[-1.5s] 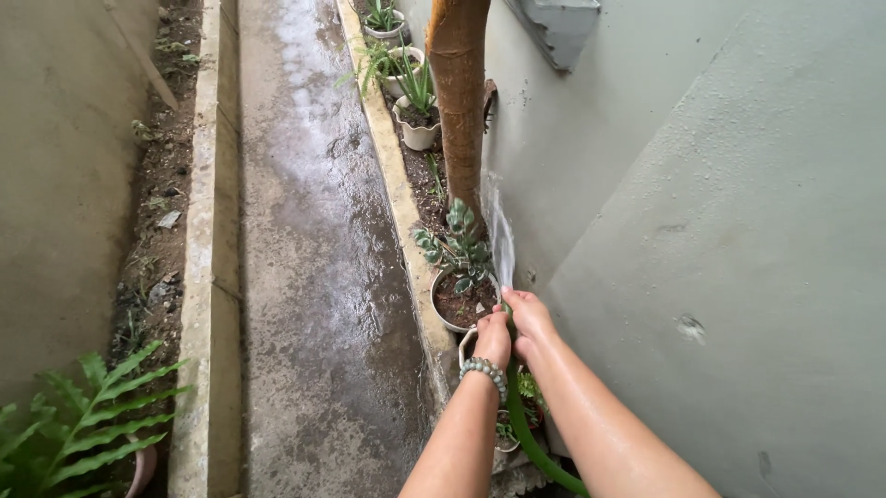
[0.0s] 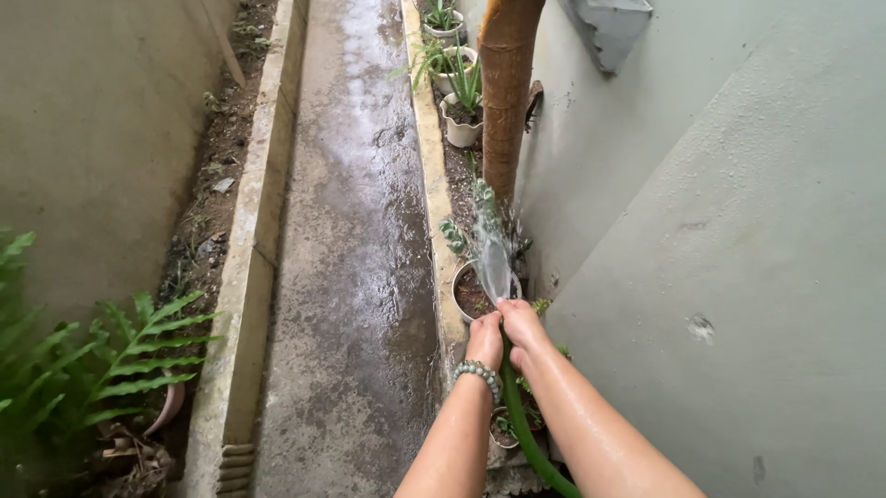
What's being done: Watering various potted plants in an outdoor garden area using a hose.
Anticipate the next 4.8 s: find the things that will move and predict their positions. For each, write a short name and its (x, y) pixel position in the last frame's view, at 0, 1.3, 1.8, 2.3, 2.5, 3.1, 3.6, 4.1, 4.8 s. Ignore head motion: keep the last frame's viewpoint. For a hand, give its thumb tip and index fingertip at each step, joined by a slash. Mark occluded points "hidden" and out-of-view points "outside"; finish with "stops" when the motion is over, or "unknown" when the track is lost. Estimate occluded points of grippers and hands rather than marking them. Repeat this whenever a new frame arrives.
left hand: (495, 310)/(494, 314) (488, 317)/(489, 320) (484, 316)/(485, 318) (483, 311)/(482, 313) (484, 311)/(482, 314) (488, 301)/(481, 301) stops
right hand: (499, 297)/(494, 305) (487, 299)/(486, 305) (483, 297)/(482, 303) (485, 291)/(484, 297) (486, 290)/(485, 295) (491, 279)/(491, 285) stops

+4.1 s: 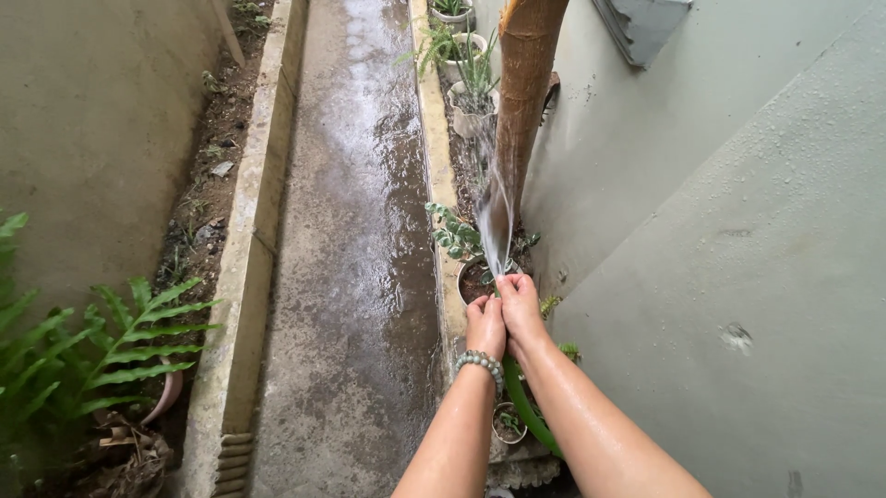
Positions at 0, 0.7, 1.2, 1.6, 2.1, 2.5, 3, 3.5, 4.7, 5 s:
green garden hose: (519, 396) (519, 396) (520, 396) (521, 397) (520, 398) (520, 404) (529, 413) (539, 429) (538, 454) (538, 466)
left hand: (496, 295)/(485, 298) (496, 294)/(485, 297) (495, 294)/(485, 298) (496, 296)/(485, 297) (501, 296)/(489, 297) (509, 297)/(494, 298) (525, 302)/(511, 300) (537, 317)/(519, 315) (522, 356)/(513, 354) (531, 372)/(521, 371)
right hand: (501, 275)/(501, 280) (501, 275)/(502, 280) (500, 274)/(501, 279) (501, 274)/(501, 280) (507, 274)/(505, 279) (517, 275)/(516, 280) (539, 280)/(536, 284) (545, 295)/(540, 302) (516, 335)/(512, 339) (526, 351)/(522, 355)

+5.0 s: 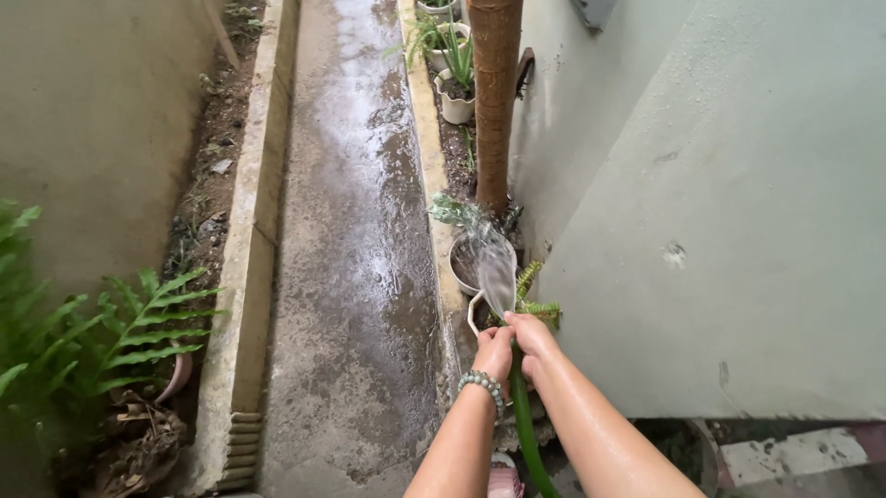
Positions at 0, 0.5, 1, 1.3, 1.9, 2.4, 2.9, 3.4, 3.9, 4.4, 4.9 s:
green garden hose: (522, 412) (533, 435) (533, 447) (533, 448) (537, 449) (532, 449) (521, 451) (527, 451) (540, 452) (537, 450) (524, 443)
left hand: (511, 326)/(504, 329) (525, 339)/(518, 340) (521, 348)/(514, 350) (520, 351)/(513, 354) (534, 350)/(525, 351) (523, 350)/(515, 350) (504, 351)/(497, 352) (508, 355)/(501, 357) (526, 355)/(519, 357) (527, 353)/(519, 353) (505, 348)/(499, 349)
right hand: (508, 310)/(506, 316) (522, 323)/(518, 330) (515, 332)/(511, 339) (513, 338)/(504, 352) (534, 333)/(529, 341) (523, 327)/(521, 333) (502, 331)/(500, 337) (503, 337)/(501, 343) (519, 341)/(505, 357) (529, 333)/(524, 339) (502, 328)/(499, 333)

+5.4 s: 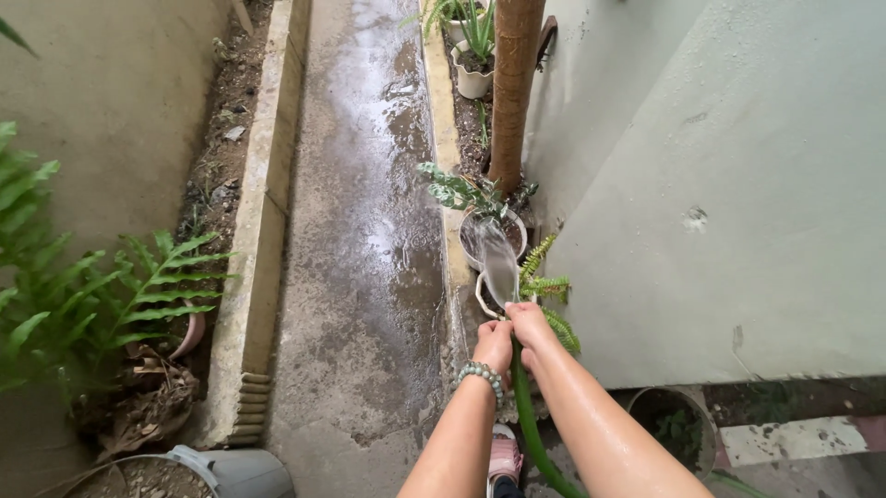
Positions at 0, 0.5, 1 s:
green garden hose: (525, 409) (527, 399) (523, 355)
left hand: (510, 320)/(504, 322) (500, 304)/(501, 307) (466, 260)/(474, 260)
right hand: (509, 301)/(506, 307) (503, 287)/(501, 292) (465, 244)/(468, 250)

